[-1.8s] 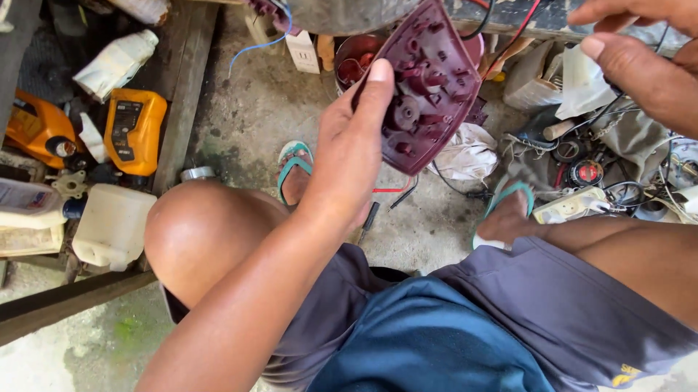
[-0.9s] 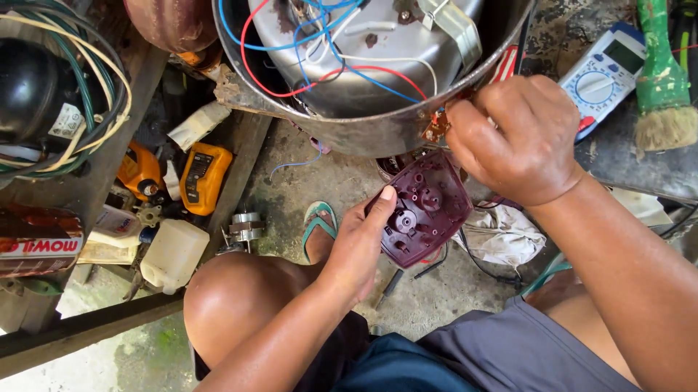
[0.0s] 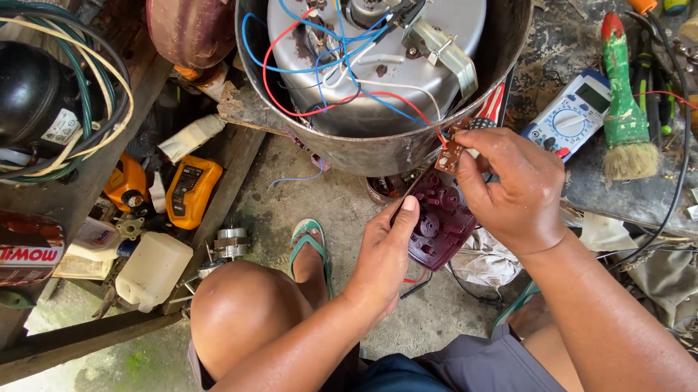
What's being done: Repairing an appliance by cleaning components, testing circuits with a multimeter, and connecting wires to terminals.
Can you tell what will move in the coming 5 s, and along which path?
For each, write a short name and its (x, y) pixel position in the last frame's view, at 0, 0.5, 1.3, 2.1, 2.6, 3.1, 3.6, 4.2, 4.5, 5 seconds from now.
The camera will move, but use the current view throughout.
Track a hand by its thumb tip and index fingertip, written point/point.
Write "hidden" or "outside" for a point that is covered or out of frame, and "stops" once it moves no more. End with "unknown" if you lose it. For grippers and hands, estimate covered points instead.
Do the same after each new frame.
maroon plastic control panel: (440, 216) (437, 205) (435, 205) (436, 191) (435, 187) (449, 221) (448, 244) (447, 261) (463, 270) (515, 242)
small wired circuit board: (453, 149) (446, 139) (458, 149) (456, 141) (452, 144) (449, 147) (438, 147) stops
left hand: (413, 199)/(438, 199) (409, 189)/(429, 177) (405, 186)/(431, 202) (403, 170)/(444, 179) (408, 177)/(428, 207) (433, 191)/(443, 226) (444, 203)/(445, 236) (432, 220)/(466, 208) (429, 219)/(461, 224) (287, 103)/(305, 98)
right hand: (467, 149)/(462, 139) (455, 144)/(466, 143) (464, 148)/(472, 151) (462, 157)/(461, 158) (463, 158)/(461, 160) (464, 157)/(459, 156) (451, 151)/(460, 112) (483, 208)/(471, 186) (490, 213)/(476, 218) (545, 184)/(534, 196)

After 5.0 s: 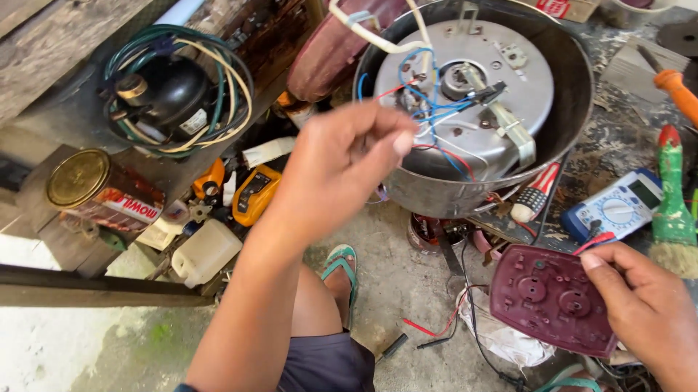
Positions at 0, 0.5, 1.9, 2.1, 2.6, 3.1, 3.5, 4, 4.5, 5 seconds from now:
maroon plastic control panel: (553, 298) (531, 301) (509, 302) (512, 304) (518, 294) (502, 263) stops
small wired circuit board: (493, 199) (493, 199) (493, 199) (493, 199) (498, 199) (503, 199) (527, 190) (521, 191) (515, 196) (515, 195)
round maroon cooker base cover: (338, 46) (338, 46) (338, 46) (338, 46) (338, 46) (338, 46) (338, 46) (338, 46) (338, 46) (356, 25)
bundle of blue, red and white wires: (431, 118) (443, 121) (429, 123) (428, 122) (438, 117) (450, 112) (443, 113) (428, 122) stops
left hand: (409, 139)/(417, 139) (401, 125)/(408, 128) (400, 153)/(400, 155) (409, 161)/(398, 136) (447, 161)/(463, 144) (469, 154)/(452, 143) (454, 152)/(460, 130) (420, 70)/(427, 62) (330, 69)/(303, 17) (328, 85)/(308, 65)
right hand: (589, 258)/(578, 267) (564, 262)/(557, 271) (528, 268)/(522, 274) (527, 269)/(524, 276) (520, 254)/(515, 267) (494, 205)/(482, 197) (516, 195)/(507, 200) (517, 199)/(511, 207) (515, 207)/(517, 217) (513, 205)/(509, 211)

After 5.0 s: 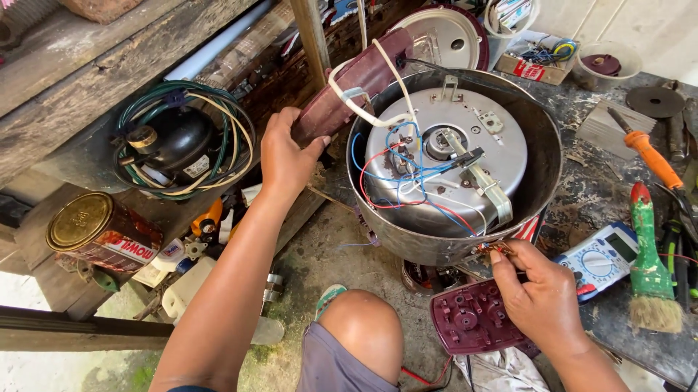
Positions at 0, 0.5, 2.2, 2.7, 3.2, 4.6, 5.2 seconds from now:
small wired circuit board: (497, 248) (501, 248) (498, 246) (489, 247) (498, 252) (497, 254) (514, 260)
round maroon cooker base cover: (351, 87) (408, 37) (543, 81) (538, 80) (534, 80) (547, 94) (547, 94)
bundle of blue, red and white wires: (417, 176) (417, 176) (417, 176) (417, 176) (417, 176) (434, 186) (425, 171)
left hand: (325, 139)/(307, 121) (359, 99)/(349, 68) (422, 20)/(421, 46) unknown
right hand: (496, 257)/(493, 262) (509, 260)/(505, 256) (511, 257)/(507, 244) (501, 259)/(498, 245) (504, 264)/(499, 255) (501, 261)/(494, 261) (520, 272)/(516, 274)

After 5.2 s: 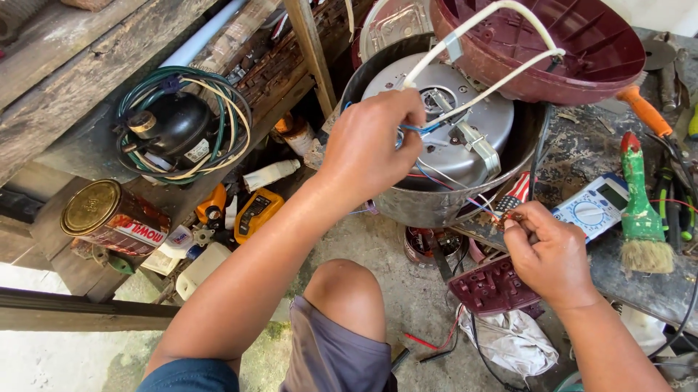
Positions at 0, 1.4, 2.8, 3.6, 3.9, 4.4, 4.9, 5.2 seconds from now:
small wired circuit board: (508, 218) (489, 209) (486, 209) (481, 209) (489, 205) (481, 212) stops
left hand: (408, 132)/(416, 128) (398, 166)/(392, 150) (388, 174)/(380, 175) (385, 168)/(383, 165) (402, 176)/(390, 175) (400, 165)/(388, 169) (418, 118)/(420, 104) (393, 119)/(402, 114)
right hand: (513, 225)/(508, 227) (494, 214)/(491, 211) (489, 215)/(489, 209) (483, 214)/(484, 207) (491, 210)/(490, 210) (485, 221)/(480, 219) stops

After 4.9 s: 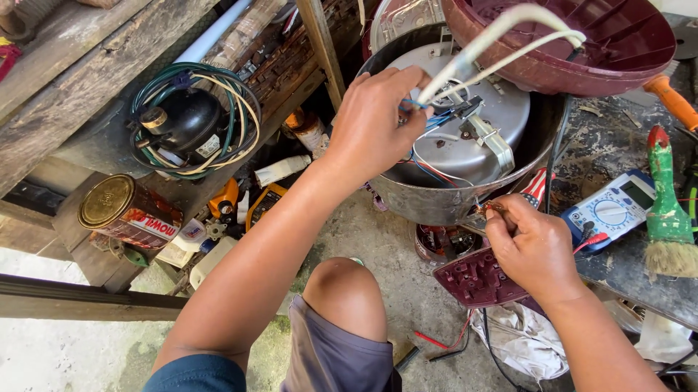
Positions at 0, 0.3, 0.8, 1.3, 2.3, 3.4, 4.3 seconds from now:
maroon plastic control panel: (482, 277) (482, 277) (482, 277) (482, 277) (524, 309) (504, 288) (498, 275)
small wired circuit board: (490, 208) (492, 206) (492, 207) (505, 205) (530, 218) (520, 223) (525, 223)
bundle of blue, red and white wires: (423, 120) (412, 126) (405, 126) (405, 141) (415, 137) stops
left hand: (425, 112)/(427, 97) (398, 113)/(407, 108) (392, 114)/(400, 114) (396, 149)/(409, 108) (506, 331)/(509, 251) (470, 260)/(476, 271) (464, 248)/(479, 250)
right hand: (495, 216)/(491, 215) (496, 215)/(492, 212) (493, 217)/(491, 211) (508, 211)/(504, 211) (534, 224)/(526, 225) (526, 227)/(526, 220) (536, 233)/(536, 225)

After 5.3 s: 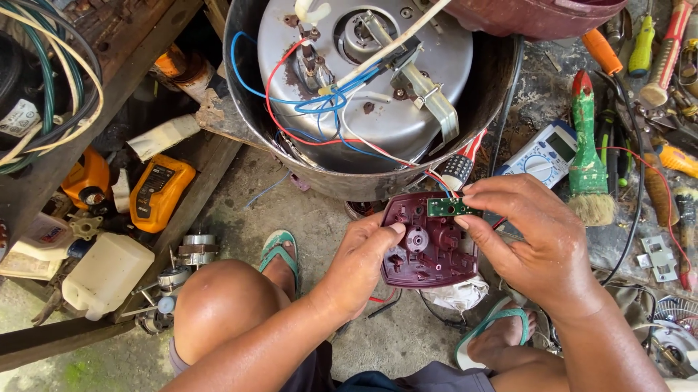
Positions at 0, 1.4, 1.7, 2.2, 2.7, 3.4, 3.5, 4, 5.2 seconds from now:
maroon plastic control panel: (430, 240) (432, 242) (429, 239) (431, 235) (434, 236) (434, 237) (434, 237) (433, 227) (438, 221)
small wired circuit board: (452, 206) (443, 208) (449, 204) (443, 211) (446, 207) (433, 206) (429, 204) (431, 203) (440, 207)
left hand: (402, 228)/(408, 240) (401, 247)/(426, 228) (398, 243)/(414, 237) (403, 241)/(425, 228) (408, 239)/(429, 213) (415, 225)/(426, 213) (422, 215)/(425, 210) (417, 214)/(426, 211) (425, 226)/(429, 197)
right hand: (460, 218)/(465, 203) (455, 214)/(456, 214) (458, 214)/(462, 210) (462, 223)/(458, 221) (471, 215)/(455, 213) (475, 210)/(443, 205) (476, 212)/(440, 205) (477, 213)/(441, 207) (467, 198)/(469, 183)

